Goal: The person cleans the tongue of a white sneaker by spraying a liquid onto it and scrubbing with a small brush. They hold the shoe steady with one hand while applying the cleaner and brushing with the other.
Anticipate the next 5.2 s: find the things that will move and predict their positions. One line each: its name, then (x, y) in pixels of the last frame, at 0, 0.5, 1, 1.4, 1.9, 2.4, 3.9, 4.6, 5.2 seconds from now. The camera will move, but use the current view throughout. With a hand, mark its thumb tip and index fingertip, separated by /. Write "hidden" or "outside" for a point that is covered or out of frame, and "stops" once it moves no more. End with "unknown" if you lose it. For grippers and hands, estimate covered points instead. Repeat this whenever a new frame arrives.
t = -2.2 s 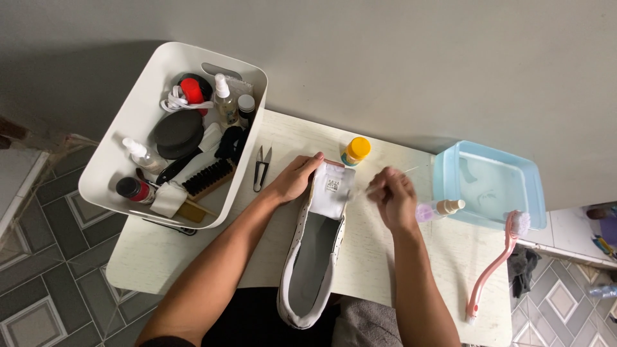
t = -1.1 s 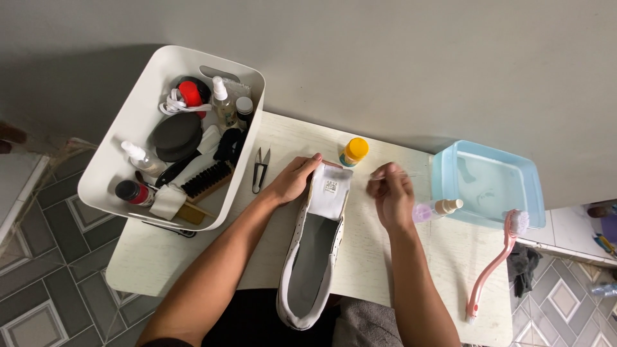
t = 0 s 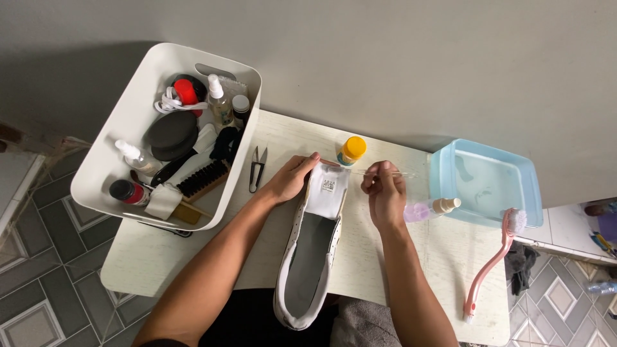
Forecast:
small clear toothbrush: (369, 173) (364, 176) (359, 180) (349, 183) (352, 180) (346, 188) (348, 190) (365, 183) (352, 195)
left hand: (322, 156)/(313, 184) (320, 156)/(310, 182) (321, 156)/(311, 182) (318, 156)/(309, 183) (324, 155)/(313, 184) (332, 151)/(320, 187) (329, 152)/(318, 185) (322, 158)/(315, 185) (334, 151)/(324, 185)
right hand: (387, 162)/(371, 172) (380, 165)/(364, 172) (367, 170)/(357, 180) (355, 176)/(346, 183) (364, 174)/(351, 181) (354, 178)/(342, 188) (357, 180)/(347, 189) (375, 173)/(361, 184) (361, 181)/(351, 200)

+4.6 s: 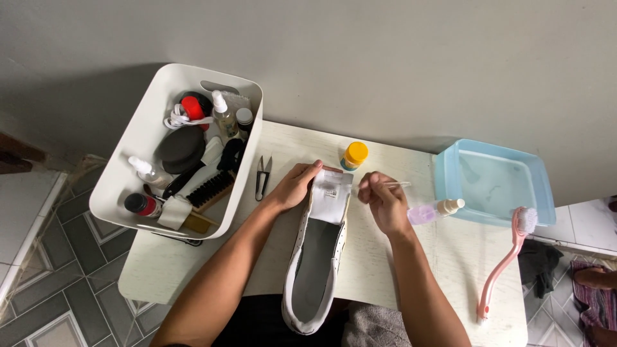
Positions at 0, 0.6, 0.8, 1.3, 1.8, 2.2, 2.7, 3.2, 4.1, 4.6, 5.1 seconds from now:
small clear toothbrush: (365, 186) (353, 198) (368, 191) (366, 195) (379, 186) (385, 171) (491, 183) (507, 225) (363, 196) (362, 191) (359, 189)
left hand: (321, 163)/(316, 190) (333, 156)/(325, 190) (326, 160)/(316, 189) (326, 159)/(317, 188) (321, 162)/(311, 187) (324, 156)/(323, 192) (320, 158)/(319, 193) (321, 160)/(322, 191) (326, 156)/(323, 191) (322, 156)/(315, 189) (319, 160)/(313, 189)
right hand: (375, 175)/(362, 187) (362, 184)/(352, 203) (380, 173)/(368, 194) (380, 172)/(367, 199) (413, 172)/(388, 190) (400, 183)/(385, 177) (482, 172)/(476, 178) (522, 215)/(497, 212) (366, 184)/(354, 197) (370, 180)/(355, 192) (367, 180)/(352, 191)

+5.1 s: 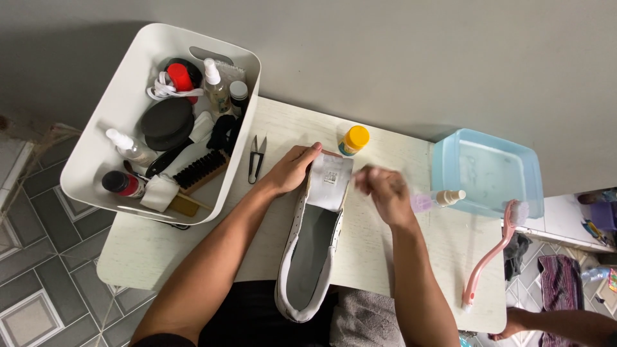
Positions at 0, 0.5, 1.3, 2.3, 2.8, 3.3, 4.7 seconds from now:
small clear toothbrush: (362, 177) (367, 171) (361, 190) (356, 197) (374, 190) (376, 182) (371, 187)
right hand: (370, 168)/(354, 178) (379, 161)/(360, 167) (367, 176)/(353, 190) (362, 185)/(350, 200) (380, 177)/(368, 194) (408, 157)/(387, 186) (395, 159)/(382, 189)

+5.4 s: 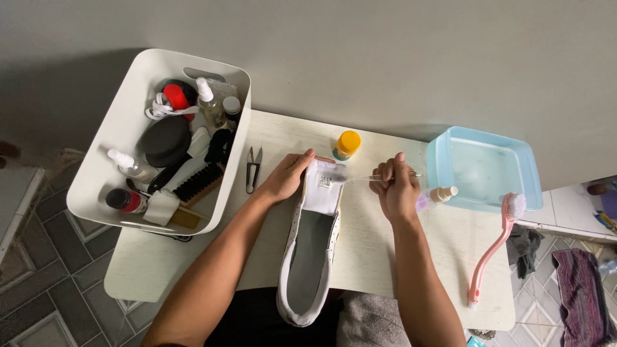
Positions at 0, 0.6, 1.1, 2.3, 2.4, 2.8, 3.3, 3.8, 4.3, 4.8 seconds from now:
small clear toothbrush: (372, 178) (363, 193) (355, 193) (363, 176) (346, 195) (364, 172) (359, 177) (360, 176) (357, 176) (350, 180)
left hand: (327, 145)/(314, 180) (297, 149)/(327, 133) (310, 154)/(341, 153) (309, 144)/(342, 149) (306, 144)/(340, 149) (304, 143)/(340, 150) (304, 145)/(338, 151) (309, 146)/(339, 149) stops
right hand: (402, 154)/(387, 179) (384, 164)/(373, 193) (375, 170)/(364, 196) (384, 158)/(364, 180) (356, 174)/(348, 200) (388, 157)/(366, 176) (380, 159)/(359, 177) (378, 159)/(360, 182) (373, 159)/(354, 179) (361, 163)/(346, 183)

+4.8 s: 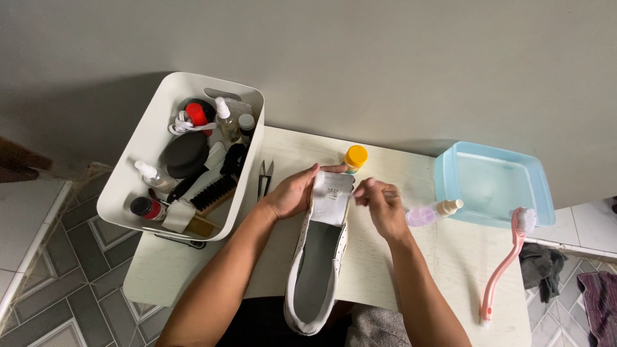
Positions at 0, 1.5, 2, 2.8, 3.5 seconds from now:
small clear toothbrush: (358, 193) (379, 194) (384, 188) (371, 195) (374, 190)
right hand: (368, 176)/(354, 196) (412, 170)/(392, 198) (417, 169)/(394, 192) (390, 174)/(373, 201) (397, 171)/(377, 193)

